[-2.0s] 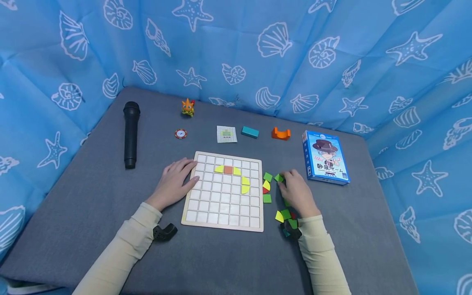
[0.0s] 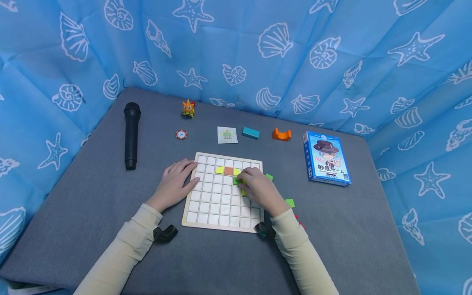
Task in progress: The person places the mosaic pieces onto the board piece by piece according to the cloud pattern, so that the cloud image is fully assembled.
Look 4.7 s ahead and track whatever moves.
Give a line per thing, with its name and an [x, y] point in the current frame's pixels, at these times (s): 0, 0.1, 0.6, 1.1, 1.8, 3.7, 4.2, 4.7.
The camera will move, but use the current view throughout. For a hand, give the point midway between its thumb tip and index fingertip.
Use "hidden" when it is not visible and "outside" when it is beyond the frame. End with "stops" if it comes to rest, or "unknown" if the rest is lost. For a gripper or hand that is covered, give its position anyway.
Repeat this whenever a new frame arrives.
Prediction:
green square tile: [269, 177] [269, 177] [269, 177] [269, 177] [268, 178] [251, 174] [235, 178] [229, 180]
right hand: [242, 184] [242, 184] [242, 184] [250, 179] [273, 180] [257, 176] [241, 180] [234, 182]

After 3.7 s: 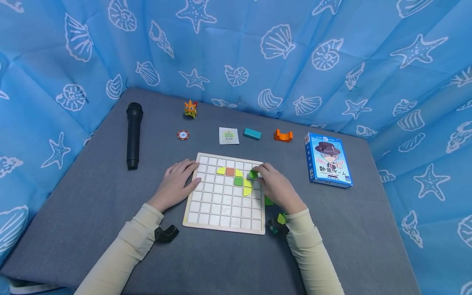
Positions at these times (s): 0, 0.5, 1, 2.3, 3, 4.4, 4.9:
green square tile: [253, 175] [237, 178] [230, 180] stops
green square tile: [291, 204] [291, 204] [291, 204] [291, 204] [291, 204] [287, 195] [266, 181]
right hand: [258, 176] [243, 181] [236, 183] [243, 180] [292, 197] [289, 196] [270, 184]

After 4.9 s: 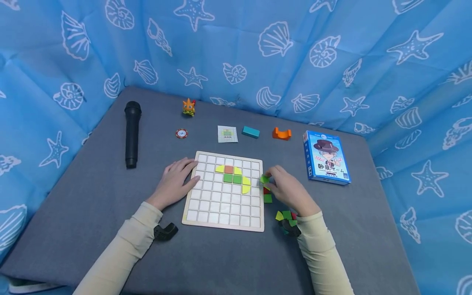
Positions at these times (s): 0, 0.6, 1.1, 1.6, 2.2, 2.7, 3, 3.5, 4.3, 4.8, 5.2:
green square tile: [264, 179] [231, 177] [220, 177] stops
green square tile: [287, 215] [287, 215] [287, 215] [287, 215] [287, 215] [287, 215] [287, 215] [287, 214] [278, 197] [279, 196] [277, 193]
green square tile: [293, 223] [293, 223] [293, 223] [293, 223] [293, 223] [293, 223] [293, 223] [293, 224] [278, 206] stops
red triangle tile: [294, 216] [294, 216] [294, 216] [294, 216] [294, 216] [294, 216] [294, 216] [294, 215] [286, 205] [284, 207] [283, 208]
right hand: [269, 182] [234, 182] [224, 181] [222, 181] [222, 181] [254, 177] [282, 194] [294, 220] [285, 209] [285, 211] [282, 208]

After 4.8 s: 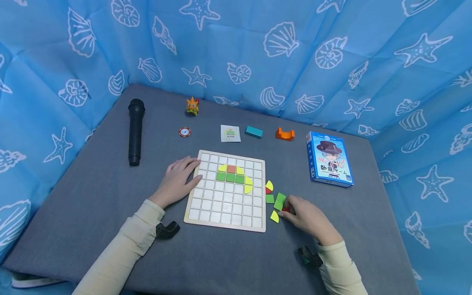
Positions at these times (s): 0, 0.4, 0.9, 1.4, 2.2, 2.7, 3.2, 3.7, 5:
green square tile: [281, 197] [280, 195] [280, 195] [280, 193] [265, 188] [248, 189] [241, 188] stops
right hand: [286, 212] [284, 209] [286, 198] [285, 196] [271, 190] [255, 192] [246, 191] [244, 192] [255, 188]

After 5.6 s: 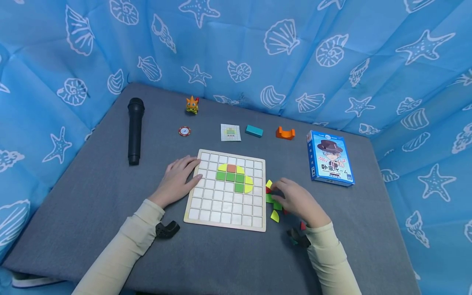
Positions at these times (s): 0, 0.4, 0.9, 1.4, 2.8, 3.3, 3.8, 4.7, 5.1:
green square tile: [269, 198] [269, 197] [270, 196] [271, 196] [234, 186] [229, 187] stops
right hand: [274, 196] [273, 199] [274, 198] [275, 198] [240, 190] [235, 190] [234, 190] [284, 196] [283, 205]

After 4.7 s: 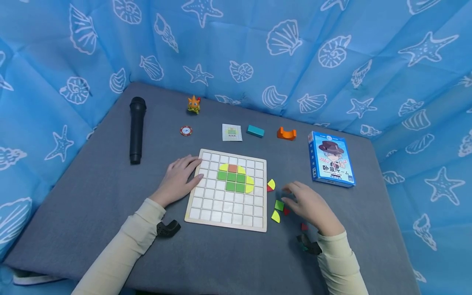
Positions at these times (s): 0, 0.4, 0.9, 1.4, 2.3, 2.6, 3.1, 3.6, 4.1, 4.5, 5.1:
green square tile: [280, 205] [280, 205] [279, 198] [274, 195] [233, 187] [226, 186] [221, 185] stops
right hand: [285, 196] [284, 206] [283, 200] [278, 197] [238, 190] [231, 188] [225, 188] [224, 188] [225, 188] [250, 186] [282, 200]

